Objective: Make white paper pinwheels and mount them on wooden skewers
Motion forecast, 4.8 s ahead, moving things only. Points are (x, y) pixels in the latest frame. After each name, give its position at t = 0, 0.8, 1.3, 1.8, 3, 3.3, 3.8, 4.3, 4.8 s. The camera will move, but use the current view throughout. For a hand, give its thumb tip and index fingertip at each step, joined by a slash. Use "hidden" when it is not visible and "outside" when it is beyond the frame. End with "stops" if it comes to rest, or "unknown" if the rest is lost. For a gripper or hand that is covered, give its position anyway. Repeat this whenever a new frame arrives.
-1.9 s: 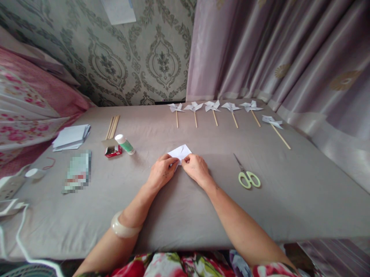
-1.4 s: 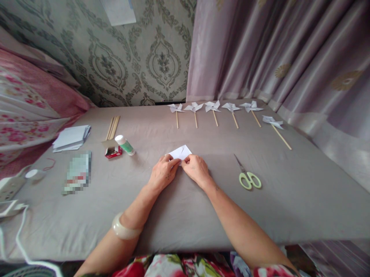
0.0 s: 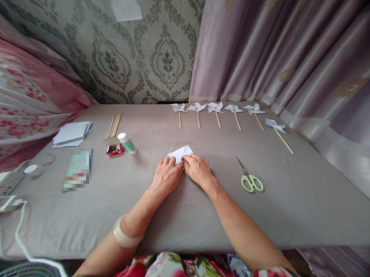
left hand: (183, 168)/(183, 164) (181, 169)/(181, 167) (175, 169)/(176, 169) (176, 167)/(176, 167) (177, 167)/(182, 164) (177, 167)/(182, 163) (177, 167)/(182, 164) stops
right hand: (186, 161)/(181, 160) (202, 157)/(199, 154) (196, 157)/(195, 156) (181, 166)/(182, 167) (184, 163)/(184, 165) (184, 163)/(184, 165) (183, 163)/(184, 165) (197, 155)/(196, 156) (199, 159)/(197, 161)

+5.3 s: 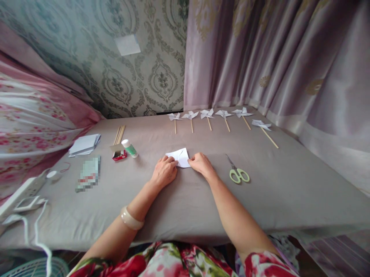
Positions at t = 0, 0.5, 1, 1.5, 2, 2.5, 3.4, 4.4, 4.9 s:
left hand: (175, 167)/(179, 165) (172, 167)/(176, 164) (174, 168)/(178, 167) (170, 166)/(175, 166) (167, 170)/(174, 168) (170, 167)/(174, 167) stops
right hand: (190, 161)/(190, 163) (189, 161)/(187, 158) (185, 163)/(183, 163) (182, 165)/(178, 163) (177, 168)/(177, 170) (178, 164)/(177, 168) (178, 161)/(179, 163) stops

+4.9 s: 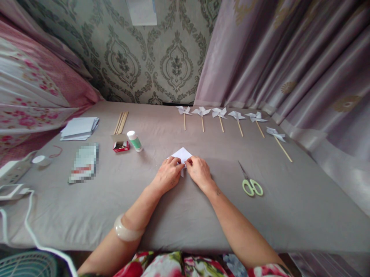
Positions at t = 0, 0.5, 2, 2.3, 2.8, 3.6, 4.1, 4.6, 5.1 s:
left hand: (180, 170)/(186, 167) (180, 170)/(185, 167) (181, 171)/(184, 170) (181, 171)/(184, 170) (178, 165)/(177, 161) (173, 161)/(177, 159) (173, 156)/(179, 154) (175, 157)/(180, 154) (178, 159)/(182, 154)
right hand: (187, 162)/(186, 163) (191, 162)/(186, 160) (186, 165)/(184, 168) (186, 164)/(183, 168) (196, 159)/(190, 157) (200, 166)/(193, 160) (195, 172)/(189, 168) (190, 173)/(185, 172) (182, 165)/(181, 173)

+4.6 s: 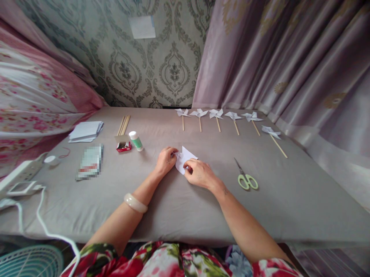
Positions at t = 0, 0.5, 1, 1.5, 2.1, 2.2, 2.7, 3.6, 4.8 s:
left hand: (173, 155)/(179, 153) (176, 157)/(180, 153) (179, 158)/(181, 154) (179, 158)/(181, 154) (181, 165)/(182, 167) stops
right hand: (187, 169)/(184, 169) (180, 163)/(180, 170) (183, 165)/(182, 172) (189, 165)/(184, 161) (189, 167)/(184, 164) (189, 169)/(184, 168) (190, 170)/(185, 171) (190, 170)/(185, 170) (188, 173)/(185, 174)

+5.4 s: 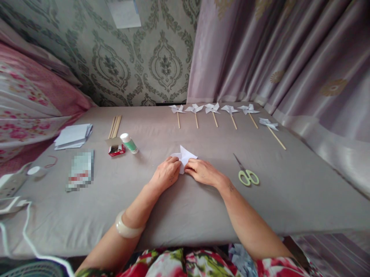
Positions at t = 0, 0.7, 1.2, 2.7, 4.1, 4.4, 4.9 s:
right hand: (186, 170)/(185, 172) (187, 166)/(187, 168) (187, 162)/(187, 164) (185, 161)/(186, 162) (185, 165)/(183, 167) (185, 166)/(184, 169) (189, 162)/(182, 161)

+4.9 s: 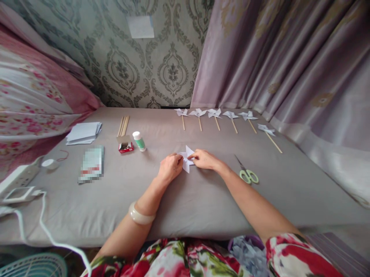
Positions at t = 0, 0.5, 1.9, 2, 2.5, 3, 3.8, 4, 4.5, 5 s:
left hand: (182, 159)/(183, 163) (183, 160)/(183, 163) (187, 163)/(188, 164) (187, 163)/(188, 164) (187, 162)/(187, 164) (187, 162)/(186, 165) (186, 163)/(186, 166) (186, 163)/(186, 166) (195, 167)/(193, 165) (194, 164)/(193, 167)

